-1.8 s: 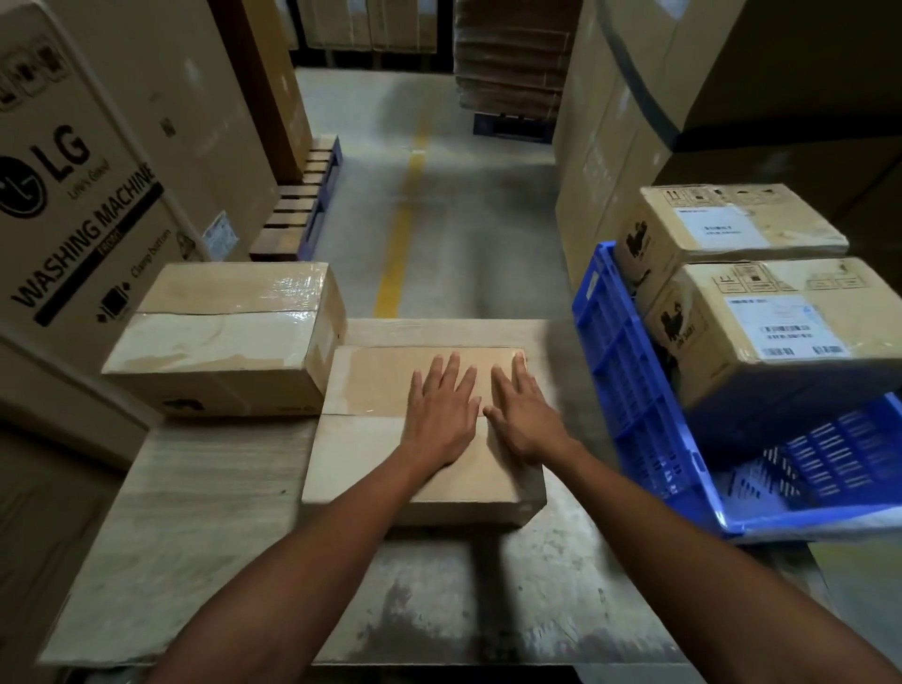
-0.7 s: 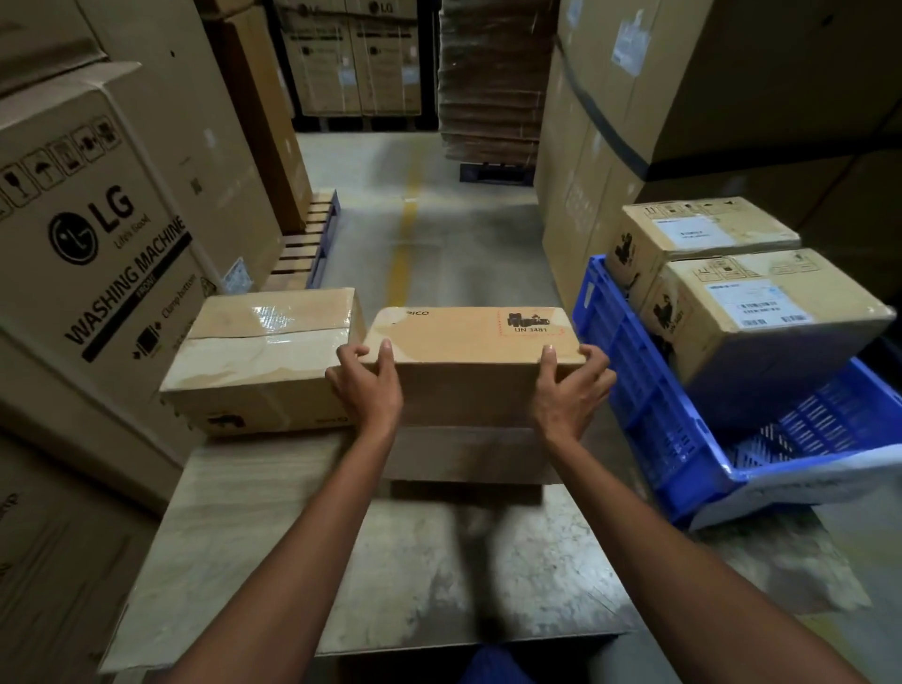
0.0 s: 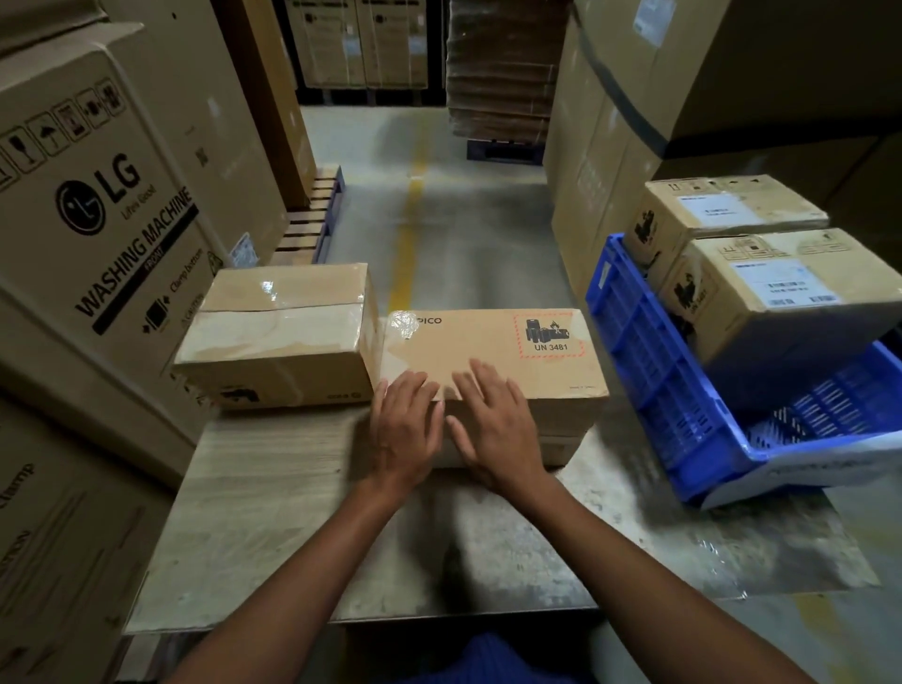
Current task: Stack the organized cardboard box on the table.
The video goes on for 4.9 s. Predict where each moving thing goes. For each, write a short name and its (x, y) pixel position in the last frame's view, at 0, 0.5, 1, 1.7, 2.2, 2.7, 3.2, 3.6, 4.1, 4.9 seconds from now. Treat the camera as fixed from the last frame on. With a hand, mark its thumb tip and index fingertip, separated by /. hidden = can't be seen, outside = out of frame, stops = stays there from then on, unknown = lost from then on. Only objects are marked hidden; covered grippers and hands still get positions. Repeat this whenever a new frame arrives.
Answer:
left hand: (434, 402)/(433, 387) (441, 364)/(433, 356) (454, 347)/(446, 325) (485, 364)/(475, 362) (509, 380)/(497, 392) (537, 366)/(532, 356) (514, 332)/(499, 321) (454, 328)/(433, 315) (419, 327)/(400, 311) (424, 435)/(416, 424)
right hand: (452, 416)/(459, 378) (449, 375)/(458, 362) (458, 354)/(480, 324) (492, 371)/(498, 361) (525, 384)/(527, 396) (547, 371)/(556, 363) (515, 344)/(523, 318) (512, 345)/(539, 320) (541, 319)/(574, 303) (498, 428)/(504, 416)

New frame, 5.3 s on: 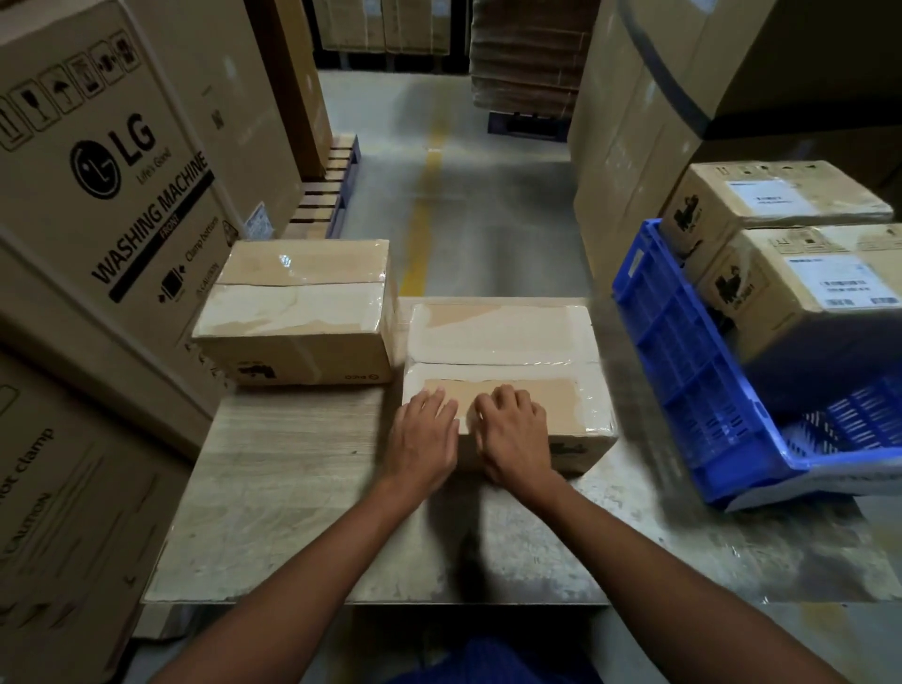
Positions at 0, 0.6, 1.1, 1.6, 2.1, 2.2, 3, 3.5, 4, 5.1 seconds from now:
PICO cardboard box with whitish taped patches: (507, 381) (507, 381) (507, 381) (507, 381) (507, 381) (507, 381) (507, 381) (507, 381) (507, 380) (508, 356)
left hand: (454, 422)/(451, 412) (458, 377)/(454, 363) (469, 345)/(463, 317) (495, 337)/(493, 312) (507, 378)/(499, 370) (502, 387)/(497, 383) (562, 400)/(554, 390) (556, 362)/(553, 336) (511, 343)/(491, 324) (454, 296)/(469, 309)
right hand: (477, 419)/(484, 408) (470, 378)/(480, 372) (464, 356)/(471, 326) (494, 343)/(510, 317) (506, 404)/(512, 367) (513, 393)/(516, 383) (569, 408)/(568, 403) (565, 361)/(566, 345) (558, 369)/(582, 334) (510, 320)/(520, 302)

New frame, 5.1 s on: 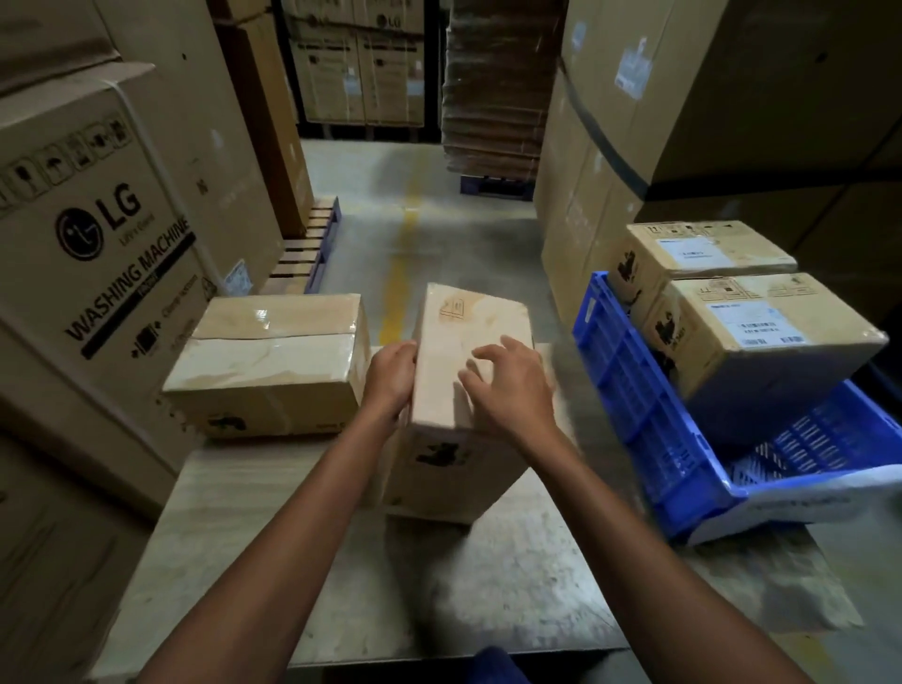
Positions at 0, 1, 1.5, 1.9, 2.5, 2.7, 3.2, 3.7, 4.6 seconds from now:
PICO cardboard box with whitish taped patches: (465, 399) (446, 403) (446, 403) (446, 403) (453, 406) (457, 384) (466, 433) (467, 440) (466, 404)
left hand: (415, 345)/(430, 357) (421, 425)/(425, 409) (439, 392)/(442, 363) (443, 364)/(445, 335) (379, 330)/(419, 348) (383, 339)/(435, 351) (388, 421)/(426, 427) (398, 361)/(438, 388) (398, 373)/(435, 380)
right hand: (464, 365)/(474, 349) (456, 420)/(457, 406) (449, 397)/(458, 382) (452, 362)/(464, 357) (509, 351)/(488, 368) (524, 347)/(496, 355) (533, 419)/(502, 442) (528, 372)/(496, 400) (540, 384)/(500, 390)

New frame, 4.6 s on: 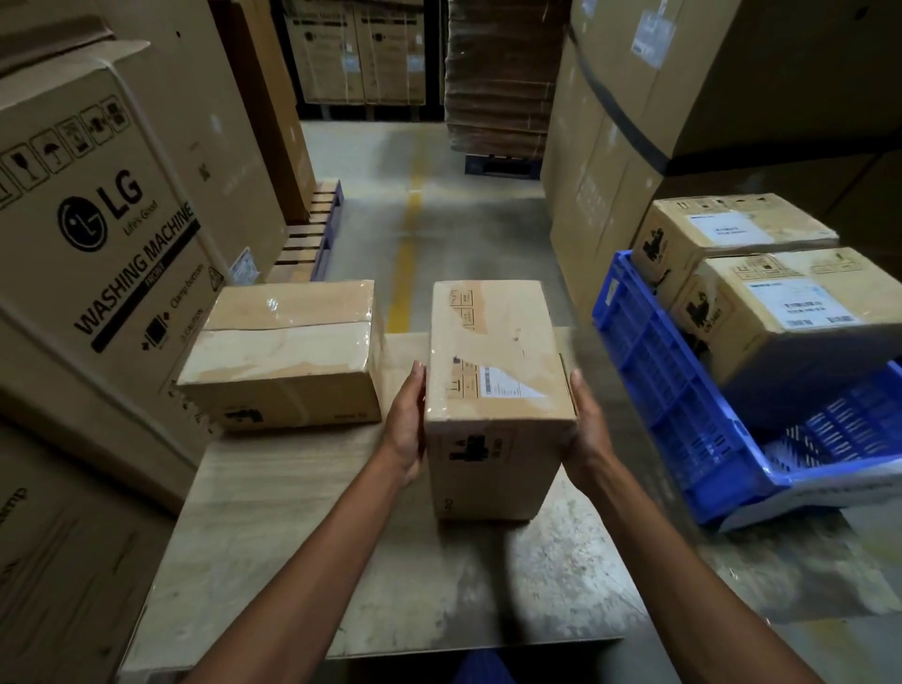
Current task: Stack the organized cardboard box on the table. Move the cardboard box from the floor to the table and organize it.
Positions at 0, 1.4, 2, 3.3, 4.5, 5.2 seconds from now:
PICO cardboard box with whitish taped patches: (496, 395) (497, 393) (567, 397) (319, 302) stops
left hand: (424, 364)/(462, 370) (474, 345)/(472, 319) (549, 344)/(526, 331) (209, 249)/(184, 230) (287, 262)/(280, 216) (824, 483)/(821, 397)
right hand: (574, 372)/(530, 379) (488, 350)/(497, 321) (630, 339)/(621, 331) (383, 262)/(414, 240) (335, 284)/(361, 235) (880, 566)/outside

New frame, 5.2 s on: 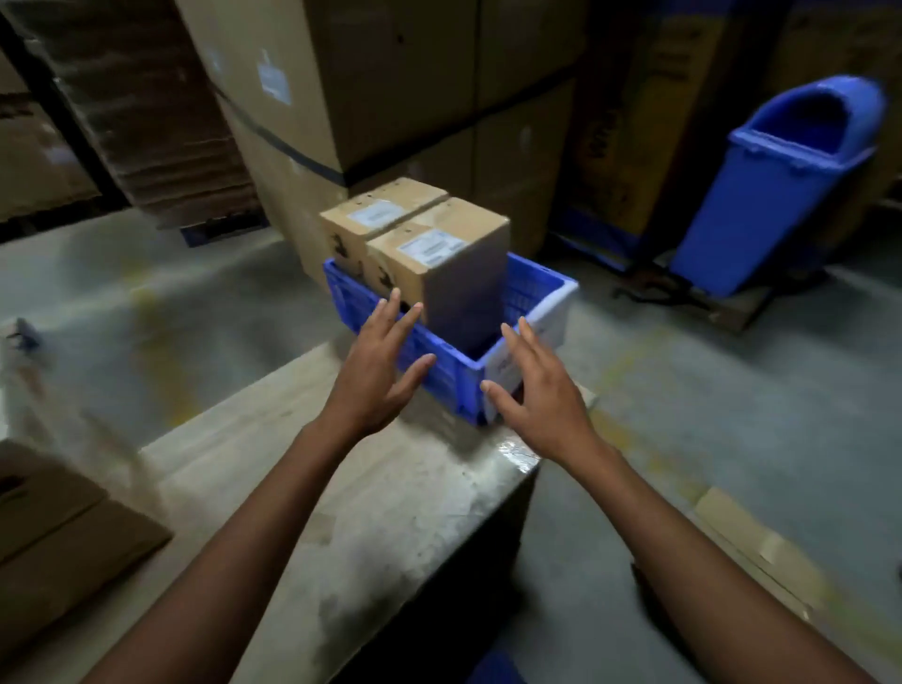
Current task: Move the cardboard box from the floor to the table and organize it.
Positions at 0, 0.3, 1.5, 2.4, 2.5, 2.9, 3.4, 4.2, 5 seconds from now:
PICO cardboard box with short tape strip: (758, 550) (758, 550) (758, 550) (774, 555) (784, 561) (831, 543) (785, 472) (443, 564) (313, 488)
left hand: (433, 355)/(419, 305) (614, 398)/(603, 363) (729, 466)/(718, 478) (729, 499)/(716, 494) (745, 488)/(729, 483) (773, 466)/(777, 475) (710, 418)/(719, 416) (289, 555)/(276, 563) (235, 591)/(212, 581)
right hand: (486, 384)/(507, 330) (668, 435)/(701, 402) (863, 571)/(838, 576) (835, 587)/(853, 608) (863, 592)/(889, 611) outside outside (527, 455)/(537, 423) (396, 497)/(394, 469)

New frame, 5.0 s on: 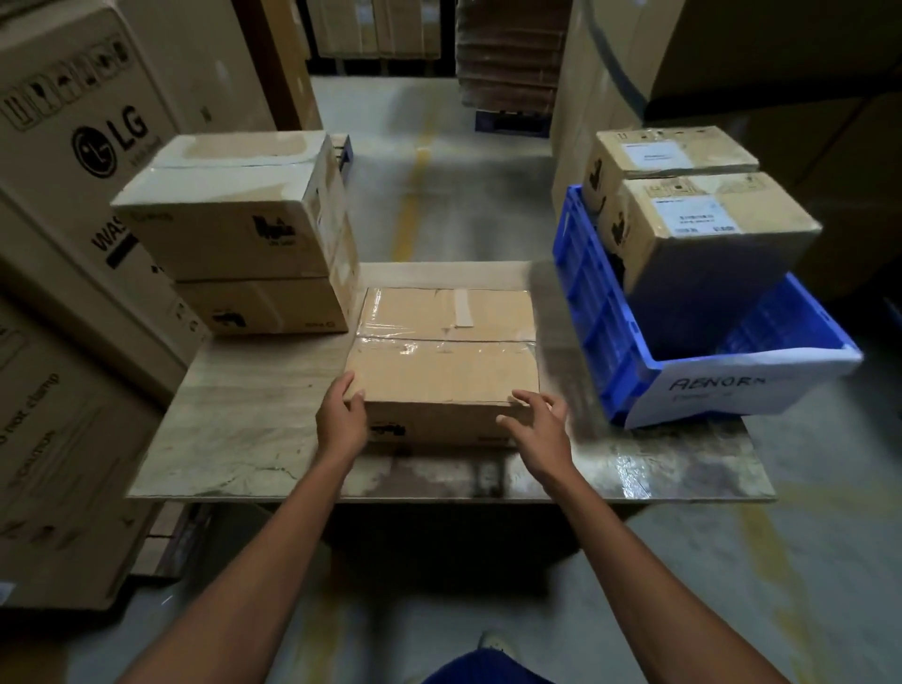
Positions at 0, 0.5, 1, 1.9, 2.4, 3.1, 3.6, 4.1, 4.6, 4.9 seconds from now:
PICO cardboard box with short tape strip: (444, 364) (442, 342) stops
left hand: (357, 391)/(349, 374) (401, 385)/(393, 365) (392, 364)/(387, 352) (407, 330)/(397, 303) (420, 313)/(401, 289) (425, 320)/(433, 297) (425, 337)/(433, 322) (403, 355)/(399, 326) (408, 357)/(408, 324) (417, 351)/(417, 321)
right hand: (497, 417)/(510, 396) (424, 415)/(431, 364) (448, 379)/(454, 357) (466, 337)/(492, 317) (465, 317)/(491, 297) (443, 325)/(458, 300) (434, 347)/(445, 336) (457, 352)/(488, 330) (447, 355)/(480, 332) (428, 352)/(441, 329)

